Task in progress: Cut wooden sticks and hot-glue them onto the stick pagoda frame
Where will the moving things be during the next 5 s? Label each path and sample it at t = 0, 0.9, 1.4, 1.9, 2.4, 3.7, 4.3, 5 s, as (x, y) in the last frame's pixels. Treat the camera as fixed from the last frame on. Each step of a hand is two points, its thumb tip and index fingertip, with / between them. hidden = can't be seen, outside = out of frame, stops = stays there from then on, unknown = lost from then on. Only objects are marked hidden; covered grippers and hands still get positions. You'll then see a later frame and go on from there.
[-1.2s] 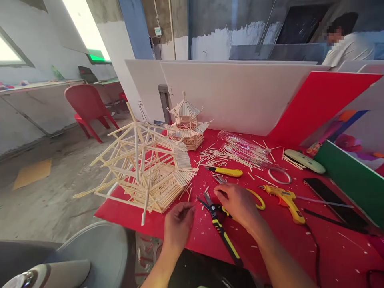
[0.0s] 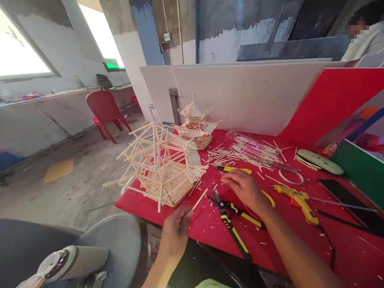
scissors with red and yellow handles: (255, 202) (255, 202) (255, 202) (255, 202) (255, 202) (240, 224) (239, 222) (243, 189)
thin wooden stick: (199, 200) (210, 207) (197, 199) (193, 192) (200, 206) (208, 206) (215, 202) (200, 204)
left hand: (194, 211)/(195, 219) (216, 216)/(214, 214) (201, 204)/(201, 204) (193, 186)/(191, 191) (201, 197)/(200, 195) (210, 206)/(213, 204) (215, 205)/(215, 206) (192, 187)/(190, 185)
right hand: (222, 180)/(220, 182) (227, 216)/(221, 215) (205, 218)/(201, 228) (198, 203)/(201, 217) (217, 211)/(220, 225) (233, 237)/(224, 206) (234, 233)/(228, 205) (221, 207)/(217, 205)

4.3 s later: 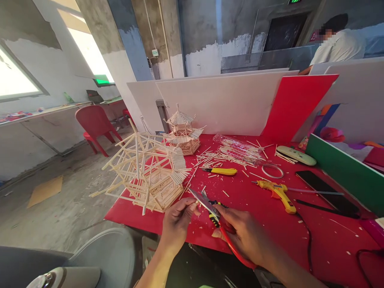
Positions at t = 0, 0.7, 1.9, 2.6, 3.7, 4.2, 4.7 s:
black and yellow wire cutters: (214, 214) (206, 209) (208, 202) (208, 202) (208, 202) (208, 202) (206, 212)
scissors with red and yellow handles: (218, 218) (227, 188) stops
thin wooden stick: (197, 202) (185, 205) (180, 193) (182, 196) (183, 197) (183, 197) (188, 209)
left hand: (196, 205)/(198, 205) (177, 190)/(176, 189) (173, 181)/(174, 184) (173, 181)/(173, 184) (173, 181)/(173, 185) (173, 181)/(173, 184) (187, 221)/(189, 212)
right hand: (216, 229)/(212, 204) (204, 206)/(203, 205) (185, 199)/(192, 212) (179, 187)/(178, 197) (175, 187)/(176, 194) (175, 188)/(175, 195) (195, 214)/(195, 222)

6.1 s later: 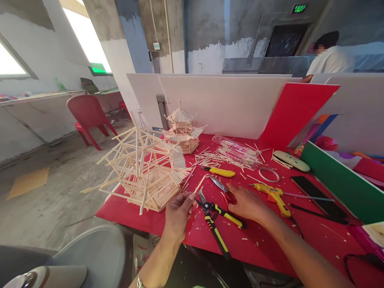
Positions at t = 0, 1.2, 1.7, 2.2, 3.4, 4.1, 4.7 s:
scissors with red and yellow handles: (229, 194) (226, 208) (223, 210) (232, 215) (234, 219) (235, 220) (235, 193)
thin wooden stick: (198, 187) (207, 184) (212, 189) (218, 190) (222, 196) (215, 193) (203, 191)
left hand: (196, 194)/(195, 195) (205, 192)/(203, 194) (207, 196)/(208, 199) (213, 200)/(218, 205) (217, 205)/(216, 221) (210, 200)/(211, 207) (201, 199)/(201, 206)
right hand: (230, 204)/(229, 185) (222, 219)/(219, 196) (223, 219)/(215, 199) (233, 224)/(221, 203) (233, 227)/(221, 207) (229, 233)/(218, 216) (234, 200)/(234, 187)

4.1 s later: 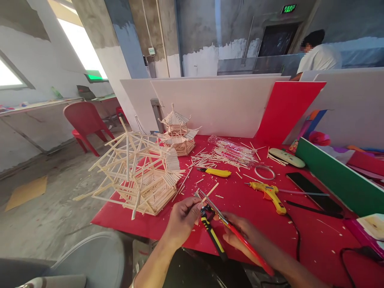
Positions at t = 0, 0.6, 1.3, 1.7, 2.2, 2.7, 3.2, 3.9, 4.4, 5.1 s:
scissors with red and yellow handles: (226, 221) (229, 194) (209, 195) (209, 195) (209, 195) (209, 195) (209, 195) (232, 199) (220, 189) (206, 213)
thin wooden stick: (209, 194) (197, 193) (188, 199) (190, 208) (195, 217) (186, 208) (184, 206) (189, 211) (184, 199) (179, 198)
left hand: (204, 202)/(205, 209) (195, 201)/(196, 208) (184, 207)/(186, 215) (187, 215)/(188, 222) (191, 224)/(195, 229) (187, 209)/(191, 212) (188, 208)/(187, 207) (193, 217)/(190, 212) (185, 202)/(187, 201) (187, 201)/(196, 207)
right hand: (224, 234)/(213, 217) (230, 200)/(231, 187) (213, 241)/(216, 210) (207, 221)/(203, 203) (200, 209)/(207, 213) (200, 192)/(203, 198) (221, 199)/(219, 190) (234, 203)/(231, 188) (223, 201)/(224, 183) (207, 227)/(206, 207)

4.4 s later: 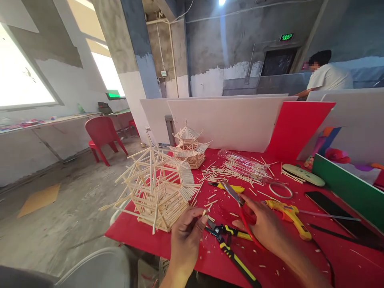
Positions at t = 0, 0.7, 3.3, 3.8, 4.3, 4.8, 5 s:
scissors with red and yellow handles: (242, 205) (235, 228) (223, 208) stops
yellow hot glue gun: (289, 214) (289, 214) (307, 202) (220, 186) (204, 181) (201, 181) (200, 182)
thin wooden stick: (203, 214) (199, 212) (183, 204) (182, 201) stops
left hand: (205, 217)/(206, 216) (207, 216)/(216, 223) (185, 203)/(185, 207) (184, 200)/(185, 207) (184, 196)/(186, 206) (185, 200)/(185, 203) (185, 200)/(185, 204)
right hand: (240, 219)/(240, 199) (228, 247)/(225, 224) (304, 219)/(307, 209) (210, 199)/(224, 188) (202, 189)/(211, 179) (203, 188)/(208, 179) (203, 189)/(206, 181)

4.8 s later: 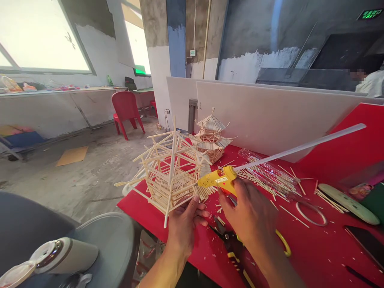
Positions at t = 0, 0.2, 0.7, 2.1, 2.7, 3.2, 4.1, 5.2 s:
yellow hot glue gun: (222, 179) (220, 180) (217, 180) (215, 181) (218, 185) (221, 195) (264, 204) (318, 240)
thin wooden stick: (196, 192) (196, 193) (196, 193) (195, 194) (195, 195) (195, 196) (198, 193) (203, 198)
left hand: (202, 197)/(199, 199) (201, 197)/(199, 200) (201, 198)/(198, 200) (200, 199)/(198, 203) (199, 200)/(197, 203) (198, 201)/(197, 203) (201, 194)/(198, 203) (205, 209)/(206, 216)
right hand: (224, 189)/(231, 180) (224, 189)/(229, 181) (224, 189)/(227, 182) (225, 190)/(225, 182) (229, 194)/(230, 186) (232, 202)/(234, 193) (253, 212)/(268, 207) (304, 250)/(319, 254)

